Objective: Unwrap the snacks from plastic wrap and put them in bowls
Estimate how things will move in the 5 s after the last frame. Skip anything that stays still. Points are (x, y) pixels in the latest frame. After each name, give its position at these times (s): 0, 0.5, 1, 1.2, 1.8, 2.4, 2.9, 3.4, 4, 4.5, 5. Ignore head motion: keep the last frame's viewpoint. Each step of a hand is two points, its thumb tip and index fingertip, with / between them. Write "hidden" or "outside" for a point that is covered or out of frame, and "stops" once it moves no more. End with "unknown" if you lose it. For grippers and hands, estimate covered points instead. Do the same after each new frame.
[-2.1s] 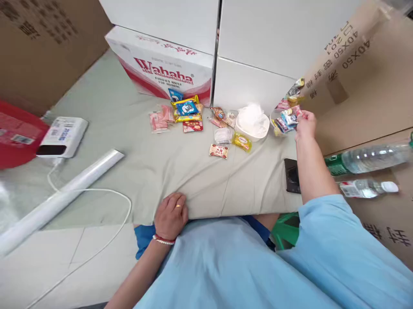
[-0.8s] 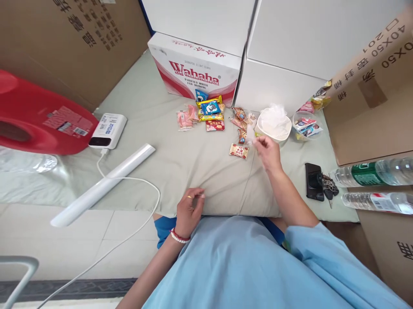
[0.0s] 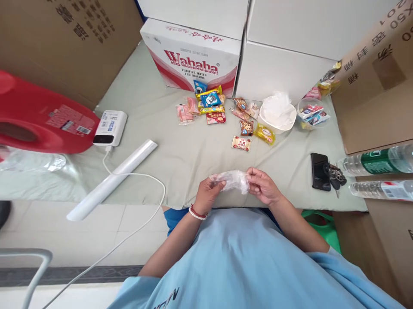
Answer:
clear plastic wrap sheet: (232, 180) (230, 182) (232, 175) (234, 173) (223, 173) (224, 170) (230, 175) (217, 165) (215, 156) (215, 156) (224, 164)
left hand: (227, 181)/(224, 179) (228, 185)/(223, 183) (220, 179)/(222, 179) (224, 183)/(224, 182) (218, 181)/(218, 179) (196, 162)/(191, 164) (197, 166)/(190, 168) (200, 169)/(190, 166) (202, 161)/(202, 168) (206, 161)/(206, 169) (210, 163)/(206, 168)
right hand: (246, 177)/(249, 179) (240, 183)/(239, 177) (235, 181)/(237, 183) (228, 184)/(232, 183) (223, 184)/(224, 180) (258, 171)/(258, 172) (273, 164)/(272, 165) (247, 166)/(245, 174) (230, 160)/(231, 169) (223, 160)/(228, 168) (252, 172)/(251, 181)

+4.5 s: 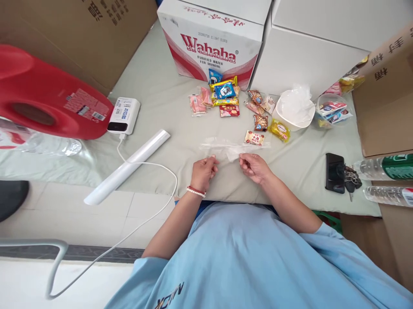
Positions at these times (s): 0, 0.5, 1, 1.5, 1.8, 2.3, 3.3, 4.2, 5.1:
clear plastic wrap sheet: (228, 150) (237, 159) (233, 162) (221, 170) (219, 168) (227, 159) (226, 169) stops
brown snack packet: (261, 123) (261, 123) (261, 123) (261, 123) (261, 123) (261, 123) (260, 122) (260, 94) (253, 88)
brown snack packet: (255, 97) (255, 97) (255, 97) (255, 97) (255, 97) (255, 97) (255, 97) (254, 95) (251, 85)
left hand: (219, 155)/(218, 164) (223, 157)/(219, 162) (217, 159)/(209, 162) (212, 183)/(203, 185) (192, 193)/(186, 195) (219, 161)/(218, 151) (207, 177)/(208, 163) stops
right hand: (238, 155)/(241, 163) (267, 169)/(265, 178) (286, 173)/(284, 179) (238, 161)/(233, 156) (236, 147)/(231, 141) (255, 177)/(258, 166) (260, 125)/(264, 123) (259, 103)/(265, 92) (255, 94)/(257, 84)

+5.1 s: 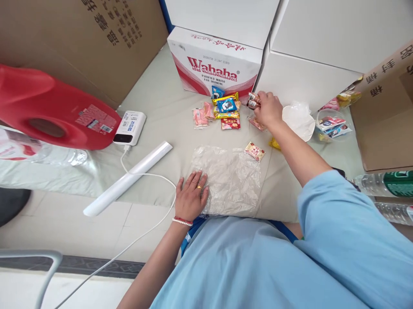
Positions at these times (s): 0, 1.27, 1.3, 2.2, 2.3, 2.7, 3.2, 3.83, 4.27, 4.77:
clear plastic wrap sheet: (227, 180) (227, 180) (227, 180) (224, 180) (223, 181) (224, 180) (225, 170) (225, 169) (224, 168) (210, 169)
brown snack packet: (254, 103) (220, 180) (221, 181) (225, 181) (225, 181) (225, 181) (225, 181) (229, 179) (229, 177) (219, 177)
brown snack packet: (252, 100) (220, 177) (220, 177) (225, 177) (225, 177) (225, 177) (225, 177) (229, 176) (229, 175) (219, 176)
left hand: (206, 188)/(208, 175) (207, 188)/(208, 176) (207, 188)/(208, 176) (192, 201)/(199, 184) (187, 209)/(200, 195) (194, 207)/(198, 205) (191, 171)/(190, 166) (225, 183)/(229, 177) (226, 183)/(229, 176) (207, 180)/(212, 178)
right hand: (256, 109)/(257, 99) (228, 183)/(220, 173) (229, 184)/(220, 172) (257, 209)/(246, 202) (260, 206)/(247, 200) (253, 204)/(248, 205) (255, 175)/(254, 187) (246, 157)/(245, 152) (227, 154)/(226, 154) (225, 186)/(220, 187)

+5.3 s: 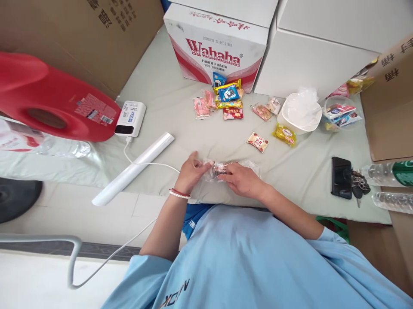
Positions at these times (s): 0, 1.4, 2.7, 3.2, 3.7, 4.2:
clear plastic wrap sheet: (223, 170) (220, 163) (382, 106) hidden hidden hidden
brown snack packet: (220, 170) (220, 163) (382, 106) hidden hidden hidden
brown snack packet: (220, 168) (220, 162) (383, 104) hidden hidden hidden
right hand: (227, 181)/(219, 178) (227, 160)/(227, 163) (392, 104)/(394, 102) unknown

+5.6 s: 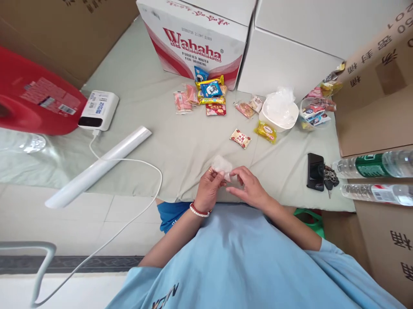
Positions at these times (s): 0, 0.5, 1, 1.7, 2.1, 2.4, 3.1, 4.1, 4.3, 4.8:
clear plastic wrap sheet: (222, 167) (228, 173) (225, 177) (223, 168) (232, 164) (227, 164) (221, 169) (212, 176) (211, 173) (223, 172)
left hand: (224, 170)/(221, 172) (228, 170)/(223, 174) (215, 173)/(211, 177) (226, 185)/(218, 177) (201, 166)/(196, 168) (195, 168)/(190, 171) (188, 168)/(180, 171) (186, 163)/(179, 159) (176, 151)/(159, 145) (205, 168)/(203, 154)
right hand: (228, 187)/(230, 179) (230, 183)/(232, 185) (235, 175)/(238, 176) (227, 178)/(224, 178) (262, 171)/(262, 172) (262, 168)/(264, 169) (254, 163)/(252, 163) (241, 158)/(246, 161) (240, 159)/(244, 161) (255, 162)/(258, 164)

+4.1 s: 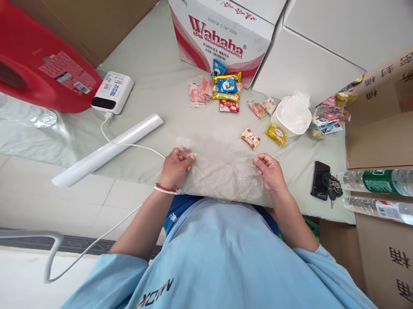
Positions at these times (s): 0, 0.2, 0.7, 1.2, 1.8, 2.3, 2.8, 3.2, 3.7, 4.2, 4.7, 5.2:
clear plastic wrap sheet: (223, 172) (222, 169) (231, 169) (221, 164) stops
pink snack packet: (206, 88) (206, 88) (206, 88) (206, 88) (221, 106) (226, 172) (230, 172) (243, 173) (240, 161) (218, 160) (222, 161) (222, 161)
pink snack packet: (197, 94) (197, 94) (197, 94) (197, 94) (197, 94) (197, 94) (197, 94) (197, 94) (197, 94) (197, 94) (198, 95) (226, 148)
left hand: (196, 156)/(189, 151) (188, 143)/(172, 135) (214, 163)/(213, 149) (211, 162)/(212, 147) (211, 162)/(211, 147) (211, 162)/(211, 147) (211, 162)/(211, 147) (210, 162)/(211, 146) (200, 162)/(202, 146) (198, 167)/(201, 152) stops
right hand: (253, 158)/(256, 161) (251, 158)/(254, 161) (264, 163)/(265, 165) (238, 114)/(237, 116) (224, 104)/(224, 105) (229, 171)/(222, 161) (235, 176)/(229, 165) (245, 177)/(243, 172) (241, 165)/(242, 159) (215, 156)/(215, 140) (197, 105)/(194, 101) (232, 156)/(231, 157)

